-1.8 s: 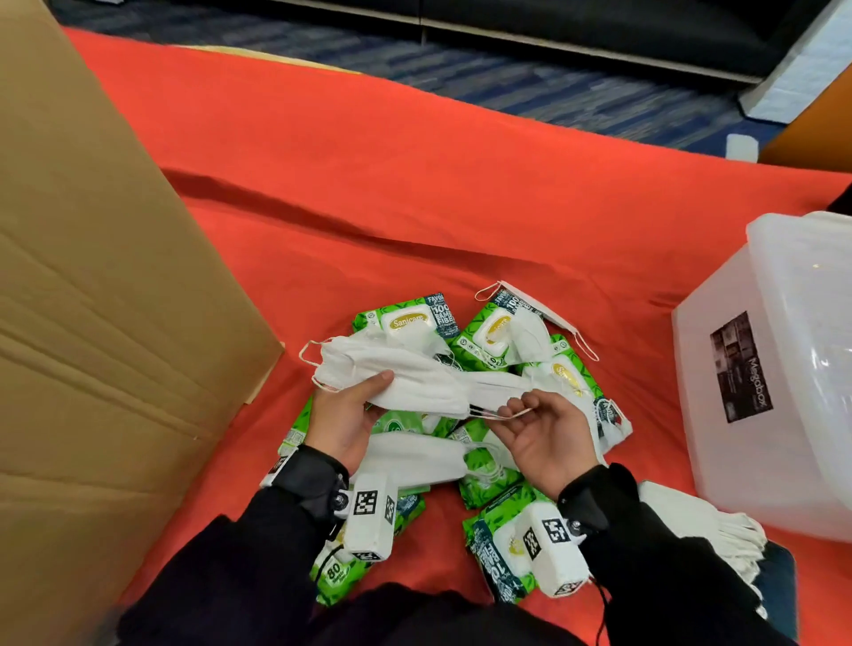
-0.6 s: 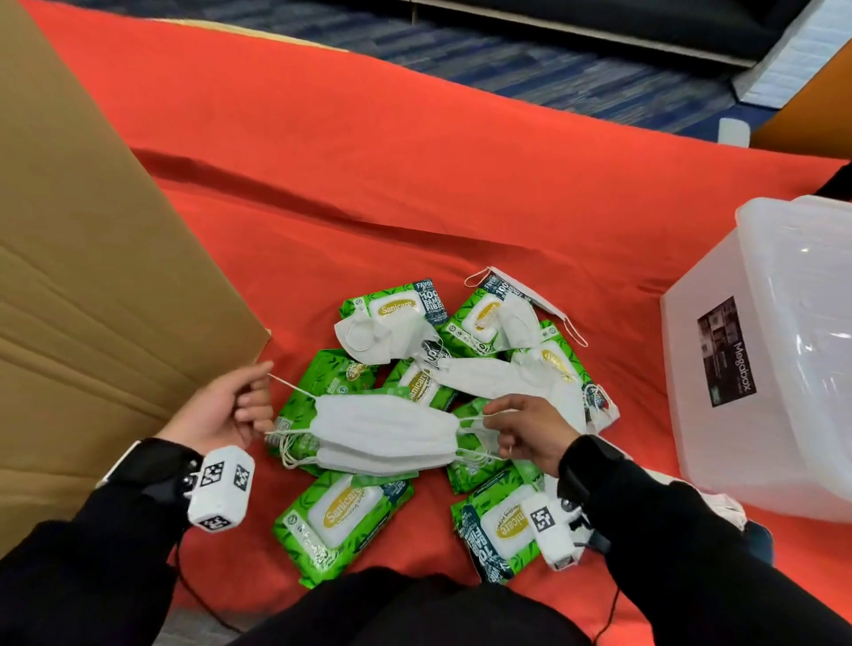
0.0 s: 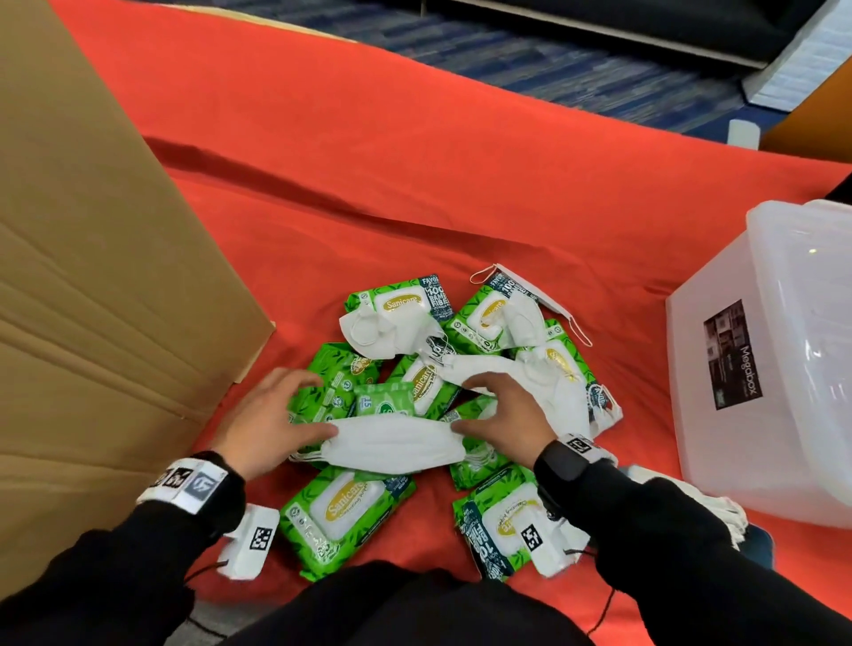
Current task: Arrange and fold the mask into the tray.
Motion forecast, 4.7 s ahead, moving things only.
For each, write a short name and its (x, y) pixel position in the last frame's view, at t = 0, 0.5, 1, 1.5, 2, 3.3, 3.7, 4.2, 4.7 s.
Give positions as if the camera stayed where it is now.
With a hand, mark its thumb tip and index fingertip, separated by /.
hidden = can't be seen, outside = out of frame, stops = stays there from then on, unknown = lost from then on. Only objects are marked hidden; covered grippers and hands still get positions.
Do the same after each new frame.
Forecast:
white flat face mask: (490, 370) (490, 370) (514, 378) (517, 362) (423, 353) (429, 336) (399, 307) (455, 375) (450, 397)
white flat face mask: (564, 404) (564, 404) (564, 404) (609, 379) (574, 395) (662, 388) (607, 409) (547, 396) (508, 411)
left hand: (337, 436)/(323, 389) (361, 477)/(367, 435) (475, 365)/(483, 349) (473, 359)/(476, 345) (426, 377)/(417, 344) (431, 343)/(420, 315) (418, 320)/(415, 304) (476, 357)/(461, 356) (471, 387)/(462, 371)
right hand: (453, 424)/(465, 388) (419, 471)/(415, 415) (576, 418)/(583, 407) (577, 391)/(593, 388) (556, 427)/(549, 417) (546, 371)/(527, 361) (520, 384)/(512, 372) (500, 397)/(485, 384) (495, 395)/(472, 386)

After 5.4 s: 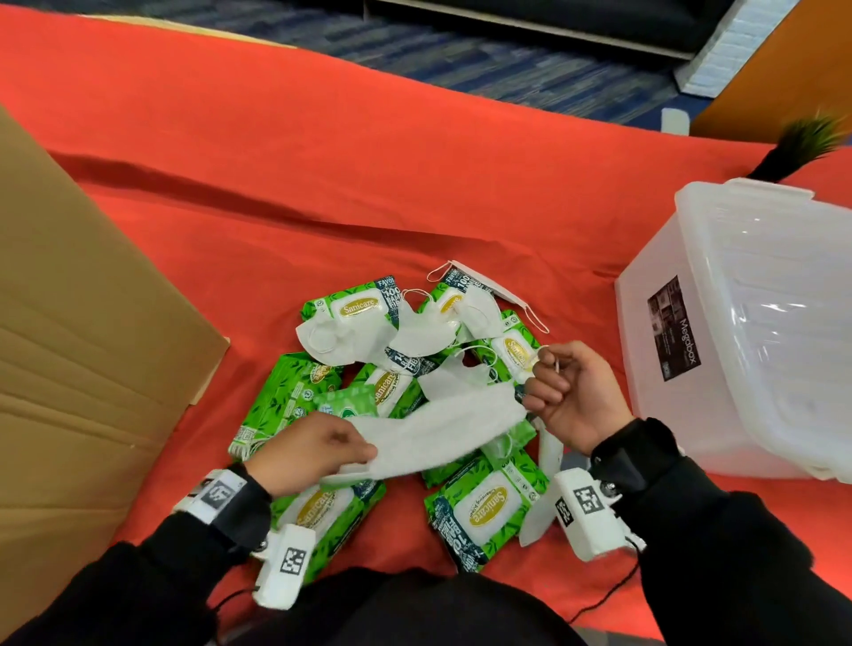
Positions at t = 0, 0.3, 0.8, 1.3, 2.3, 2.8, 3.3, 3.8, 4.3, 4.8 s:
white flat face mask: (429, 433) (384, 415) (356, 438) (368, 428) (368, 428) (368, 428) (368, 428) (368, 428) hidden hidden
white flat face mask: (431, 437) (383, 422) (355, 445) hidden hidden hidden hidden hidden hidden hidden
white flat face mask: (489, 284) (489, 284) (489, 284) (489, 284) (489, 284) (486, 272) (482, 273) (459, 243) (397, 342) (354, 407)
left hand: (386, 454)/(359, 464) (233, 321)/(222, 360) (266, 427)/(243, 431) (338, 435)/(335, 393) (346, 461)/(366, 380) (356, 461)/(371, 378) (371, 458)/(377, 369) (390, 276)/(366, 252) (360, 364)/(363, 369) (296, 396)/(289, 403)
right hand: (544, 353)/(554, 364) (473, 461)/(501, 459) (448, 411)/(462, 417) (417, 395)/(423, 387) (522, 314)/(525, 286) (513, 310)/(521, 299) (508, 296)/(506, 299) (509, 284)/(503, 283) (435, 318)/(434, 320) (454, 379)/(453, 373)

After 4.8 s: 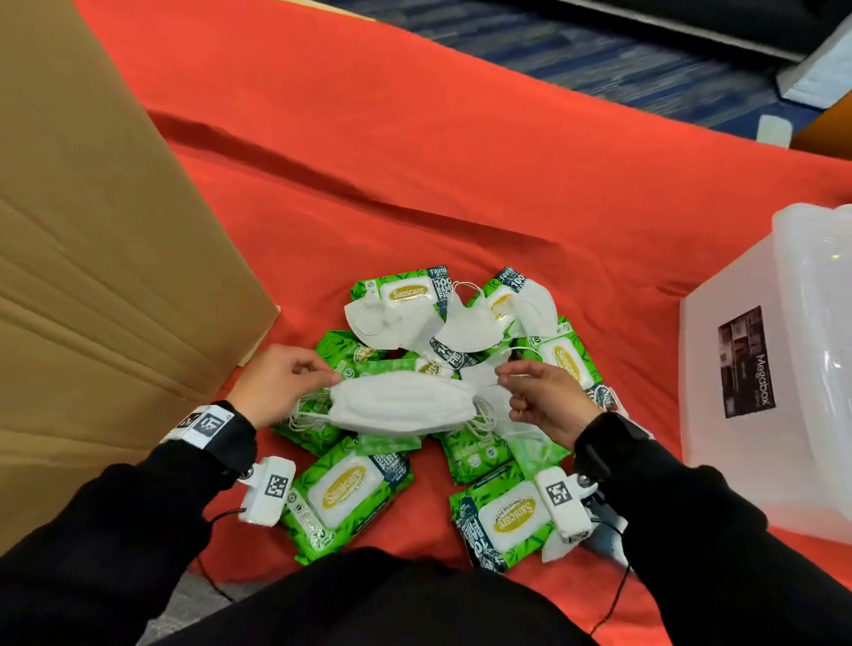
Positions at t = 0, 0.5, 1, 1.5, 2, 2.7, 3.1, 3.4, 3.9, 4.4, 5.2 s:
bundle of white flat masks: (399, 413) (399, 413) (393, 401) (391, 398) (403, 393) (416, 422) (428, 377) (440, 360) (468, 355) (453, 333) (434, 378)
left hand: (340, 376)/(333, 382) (348, 379)/(338, 365) (367, 414)/(370, 389) (388, 422)/(374, 383) (395, 404)/(385, 381) (427, 429)/(429, 417) (442, 371)/(442, 359) (456, 366)/(445, 348) (482, 384)/(473, 342) (458, 363)/(442, 327) (443, 396)/(439, 372)
right hand: (499, 383)/(498, 376) (464, 372)/(470, 359) (413, 406)/(412, 378) (400, 416)/(409, 385) (433, 397)/(441, 382) (488, 354)/(506, 361) (472, 366)/(467, 345) (488, 345)/(490, 333) (511, 332)/(525, 313) (536, 339)/(556, 316) (549, 314)/(539, 309)

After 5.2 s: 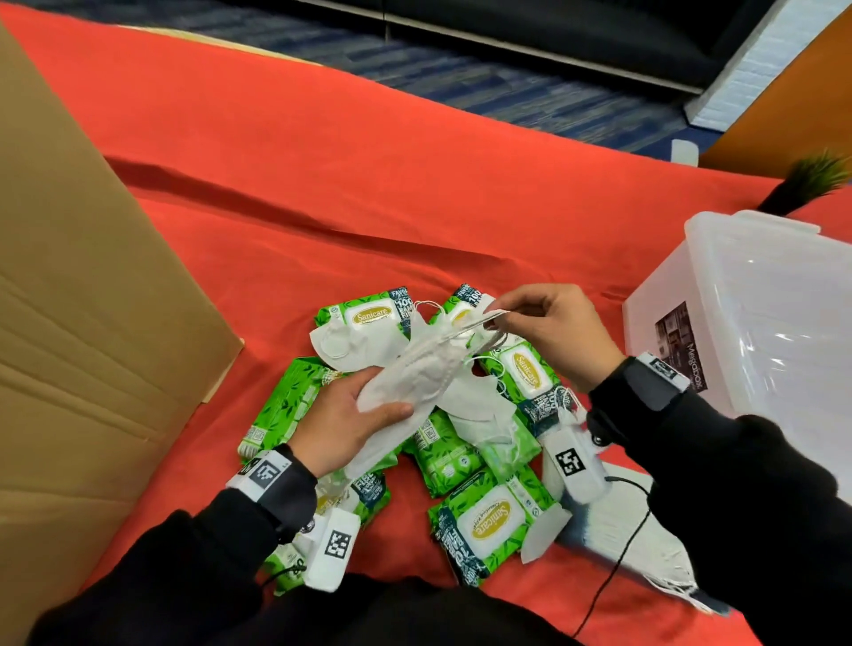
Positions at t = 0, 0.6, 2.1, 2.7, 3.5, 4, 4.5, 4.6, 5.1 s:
bundle of white flat masks: (402, 393) (389, 438) (393, 444) (390, 401) (408, 376) (430, 396) (506, 367) (517, 372) (503, 380)
left hand: (410, 405)/(405, 384) (397, 450)/(396, 426) (407, 447)/(413, 421) (402, 382)/(399, 364) (413, 392)/(413, 351) (437, 402)/(448, 361) (429, 415)/(419, 421) (396, 388)/(392, 400) (414, 397)/(417, 405)
right hand: (500, 320)/(490, 316) (470, 390)/(463, 388) (464, 356)/(472, 352) (433, 375)/(430, 364) (477, 335)/(472, 296) (432, 373)/(415, 331) (533, 335)/(537, 316) (545, 344)/(548, 327) (512, 365)/(508, 339)

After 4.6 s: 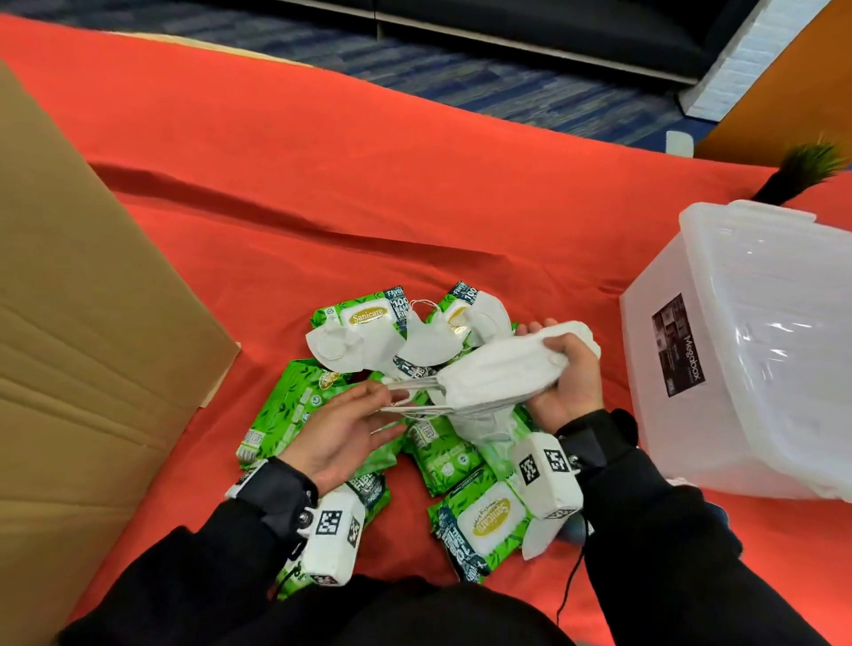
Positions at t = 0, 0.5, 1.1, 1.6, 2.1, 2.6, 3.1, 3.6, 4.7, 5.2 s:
bundle of white flat masks: (513, 369) (499, 377) (497, 412) (534, 475) (626, 510) (550, 461) (565, 457) (652, 481) (652, 507) (655, 514)
dark blue tray with masks: (656, 520) (656, 520) (656, 520) (656, 520) (656, 520) (663, 530) (685, 546) (692, 566) stops
left hand: (392, 388)/(388, 401) (410, 396)/(413, 404) (454, 409)/(454, 416) (517, 487)/(525, 454) (607, 539)/(611, 506) (562, 494)/(550, 469) (577, 490)/(564, 467) (645, 512)/(639, 479) (621, 519)/(622, 498) (612, 515)/(621, 489)
right hand: (540, 340)/(542, 323) (506, 363)/(501, 336) (516, 384)/(513, 359) (561, 440)/(548, 413) (634, 485)/(630, 432) (625, 575)/(632, 481) (652, 596)/(617, 505) (661, 610)/(618, 523) (690, 642)/(641, 537) (700, 518)/(677, 498)

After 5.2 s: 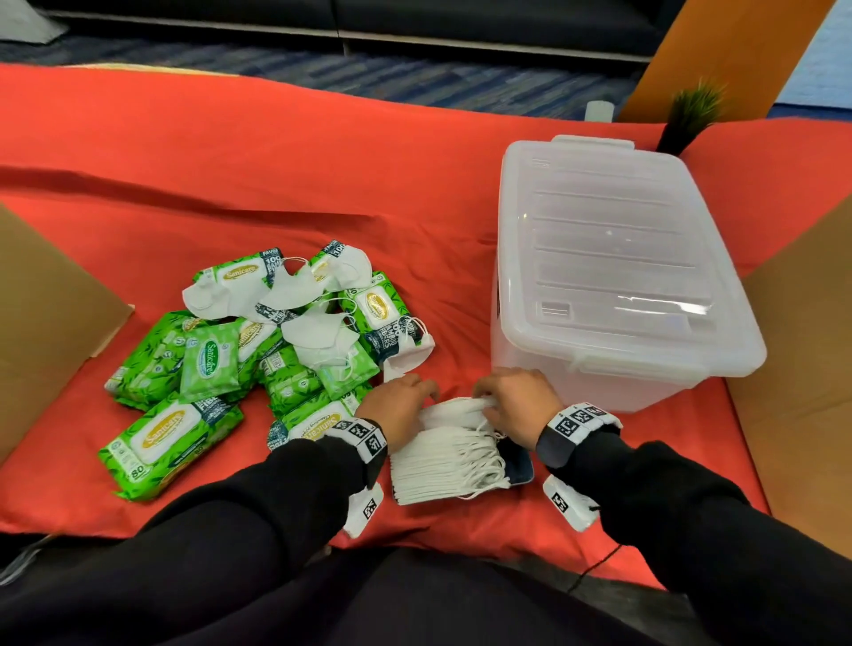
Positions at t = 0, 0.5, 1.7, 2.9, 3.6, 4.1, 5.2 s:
dark blue tray with masks: (463, 450) (461, 448) (473, 429) (455, 419) (455, 419) (455, 419) hidden
white cone-fold mask: hidden hidden hidden (292, 372) (280, 406) (285, 414) (285, 414)
white cone-fold mask: (317, 332) (317, 332) (317, 332) (317, 332) (317, 332) (317, 332) (311, 298)
left hand: (422, 418)/(434, 396) (443, 438)/(421, 441) (423, 403)/(421, 403) (288, 355)/(281, 359) (246, 397)/(240, 399) (247, 358)/(245, 358) (194, 279)/(189, 269)
right hand: (488, 410)/(475, 397) (496, 425)/(488, 415) (520, 410)/(520, 402) (277, 402)/(288, 371) (306, 414)/(313, 412) (317, 346)/(322, 343) (311, 290)/(315, 287)

